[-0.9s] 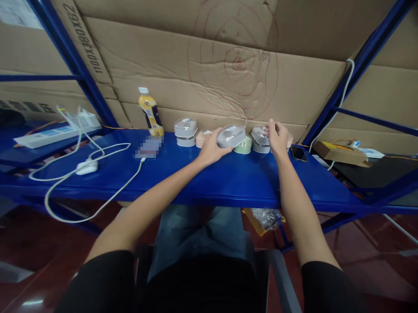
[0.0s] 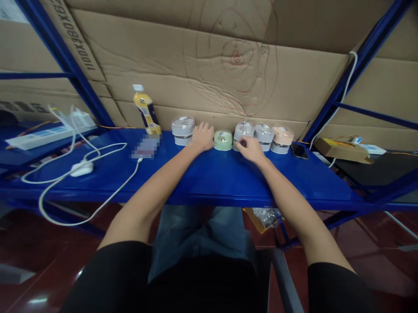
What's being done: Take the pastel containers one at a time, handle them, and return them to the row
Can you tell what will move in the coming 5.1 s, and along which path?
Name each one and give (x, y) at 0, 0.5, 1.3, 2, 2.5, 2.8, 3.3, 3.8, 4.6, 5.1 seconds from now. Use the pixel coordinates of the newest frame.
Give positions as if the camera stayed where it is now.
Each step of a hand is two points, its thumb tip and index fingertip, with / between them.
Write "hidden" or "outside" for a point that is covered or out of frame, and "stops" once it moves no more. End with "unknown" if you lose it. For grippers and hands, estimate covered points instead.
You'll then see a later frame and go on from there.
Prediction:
peach oval container: (204, 139) (204, 152) (219, 163) (214, 158) (219, 161) (218, 162) (218, 127) (224, 131) stops
grey oval container: (183, 126) (183, 126) (183, 126) (183, 126) (183, 126) (183, 126) (183, 126) (181, 127) (217, 150) (221, 162)
left hand: (213, 140)/(215, 130) (210, 160)/(202, 145) (219, 173)/(223, 158) (214, 166)/(210, 144) (220, 177)/(218, 143) (218, 178)/(220, 149) (225, 133)/(209, 125) (219, 120)/(201, 107) (213, 163)/(217, 141) (217, 175)/(220, 147)
right hand: (235, 143)/(236, 146) (233, 148)/(234, 150) (231, 149)/(230, 143) (231, 154)/(231, 139) (217, 172)/(211, 152) (216, 175)/(210, 152) (250, 122)/(245, 132) (251, 122)/(243, 130) (218, 159)/(221, 128) (223, 161)/(222, 144)

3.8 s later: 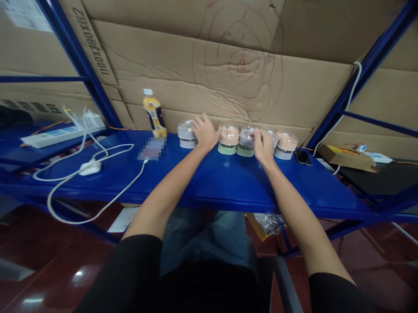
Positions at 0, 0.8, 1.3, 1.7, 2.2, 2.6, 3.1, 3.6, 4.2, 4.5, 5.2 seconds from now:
grey oval container: (187, 130) (221, 154) (224, 165) (223, 162) (217, 159) (221, 165) (215, 164) (205, 146) (207, 141) stops
grey oval container: (188, 143) (188, 143) (188, 143) (188, 143) (188, 143) (188, 143) (188, 143) (188, 143) (190, 138) (185, 141) (219, 164)
left hand: (224, 124)/(207, 111) (217, 166)/(221, 144) (220, 178)/(224, 150) (219, 168)/(221, 164) (217, 166)/(217, 151) (224, 178)/(225, 150) (217, 175)/(212, 154) (213, 153)/(199, 140) (197, 136)/(195, 131) (196, 148)/(191, 141) (226, 178)/(228, 150)
right hand: (256, 127)/(247, 134) (222, 163)/(226, 132) (227, 164)/(226, 148) (239, 153)/(241, 141) (236, 158)/(236, 142) (220, 177)/(214, 156) (219, 173)/(218, 150) (222, 167)/(220, 153) (221, 167)/(220, 157) (222, 167)/(220, 159) (219, 173)/(218, 149)

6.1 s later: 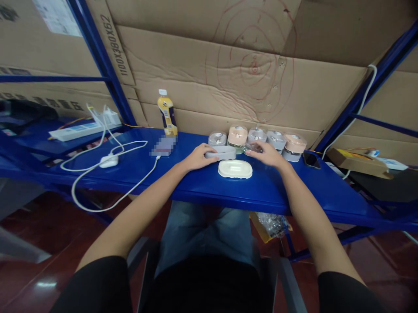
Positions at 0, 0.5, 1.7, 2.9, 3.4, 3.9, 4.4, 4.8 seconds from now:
grey oval container: (257, 136) (257, 136) (257, 136) (257, 136) (257, 136) (255, 138) (236, 136) (235, 135)
peach oval container: (238, 135) (238, 135) (238, 135) (238, 135) (238, 135) (236, 135) (217, 133) (216, 132)
grey oval container: (217, 140) (217, 140) (217, 140) (217, 140) (217, 140) (219, 145) (199, 143) (196, 143)
grey oval container: (221, 154) (232, 161) (233, 165) (227, 151) (217, 130) (218, 132) (198, 131) (197, 130)
green oval container: (238, 149) (238, 149) (238, 149) (238, 149) (238, 149) (235, 148) (217, 147) (215, 146)
green oval container: (254, 151) (254, 151) (254, 151) (254, 151) (254, 151) (252, 151) (235, 150) (234, 149)
grey oval container: (276, 139) (276, 139) (276, 139) (276, 139) (276, 139) (273, 139) (255, 136) (253, 136)
grey oval container: (278, 151) (278, 151) (278, 151) (278, 151) (278, 151) (271, 152) (252, 149) (251, 149)
peach oval container: (296, 143) (296, 143) (296, 143) (296, 143) (292, 142) (290, 142) (270, 140) (270, 138)
grey oval container: (292, 156) (292, 156) (292, 156) (292, 156) (290, 155) (288, 154) (271, 151) (270, 147)
left hand: (219, 158)/(218, 154) (233, 175)/(232, 149) (234, 182)/(234, 148) (226, 163)/(220, 139) (223, 133)/(206, 125) (218, 128)/(211, 127) (198, 127)/(189, 125) (196, 127)/(185, 127)
right hand: (245, 153)/(248, 147) (229, 169)/(227, 152) (227, 175)/(224, 156) (245, 146)/(245, 135) (302, 133)/(307, 135) (298, 138)/(295, 140) (276, 134)/(275, 136) (262, 143)/(276, 134)

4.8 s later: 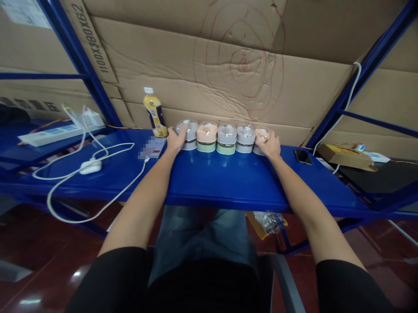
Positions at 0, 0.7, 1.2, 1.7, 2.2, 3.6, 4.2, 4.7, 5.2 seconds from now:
peach oval container: (263, 136) (227, 156) (226, 164) (229, 165) (213, 156) (248, 168) (280, 149) (277, 146) (277, 147)
left hand: (187, 127)/(175, 127) (220, 165)/(222, 140) (225, 178)/(226, 149) (225, 173)/(229, 166) (210, 162)/(210, 156) (226, 176)/(225, 155) (225, 174)/(226, 162) (225, 174)/(226, 165) (225, 174)/(226, 166)
right hand: (255, 141)/(268, 131) (239, 169)/(231, 145) (224, 175)/(220, 152) (245, 155)/(245, 144) (245, 163)/(245, 151) (248, 182)/(248, 158) (273, 156)/(287, 148) (273, 152)/(280, 143) (276, 152)/(278, 140)

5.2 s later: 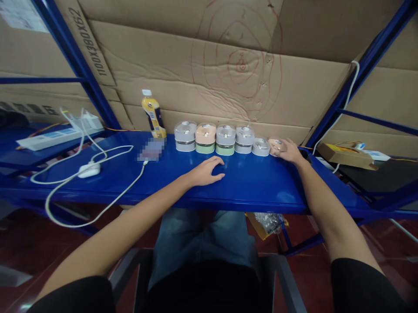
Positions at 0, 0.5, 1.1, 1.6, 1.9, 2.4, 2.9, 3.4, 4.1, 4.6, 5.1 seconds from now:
grey oval container: (261, 147) (259, 150) (236, 169) (227, 170) (227, 166) (219, 163) (224, 168) (224, 167) (229, 170) (261, 155) (260, 151)
left hand: (225, 175)/(225, 167) (225, 175)/(225, 167) (226, 183)/(225, 153) (224, 181)/(227, 162) (222, 174)/(225, 168) (216, 172)/(214, 150) (223, 181)/(222, 152) (223, 181)/(222, 154) (221, 180)/(223, 157) (221, 175)/(223, 166) (221, 175)/(222, 169)
right hand: (275, 152)/(278, 140) (257, 162)/(257, 148) (235, 181)/(235, 156) (236, 161)/(237, 151) (242, 155)/(243, 150) (240, 162)/(240, 147) (223, 180)/(218, 157) (223, 180)/(220, 158) (234, 183)/(228, 159) (259, 162)/(268, 151) (247, 149)/(250, 131)

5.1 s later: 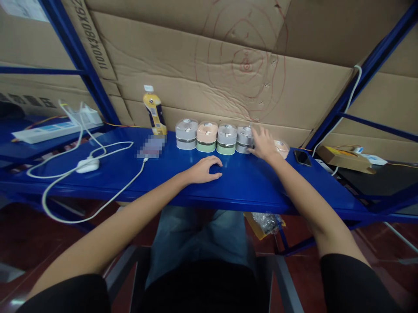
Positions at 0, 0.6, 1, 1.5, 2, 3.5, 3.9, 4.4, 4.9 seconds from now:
grey oval container: (246, 136) (256, 125) (221, 157) (225, 166) (221, 161) (227, 165) (285, 126) (281, 139) (282, 140)
left hand: (222, 175)/(223, 169) (223, 170)/(223, 161) (216, 158)/(219, 152) (222, 181)/(222, 151) (218, 167)/(218, 163) (221, 179)/(219, 150) (219, 167)/(215, 148) (219, 168)/(216, 150) (219, 168)/(216, 153)
right hand: (248, 150)/(251, 131) (258, 135)/(264, 119) (231, 167)/(225, 147) (226, 171)/(225, 151) (247, 159)/(246, 148) (229, 181)/(224, 154) (276, 133)/(295, 125) (275, 138)/(293, 137) (236, 155)/(240, 140)

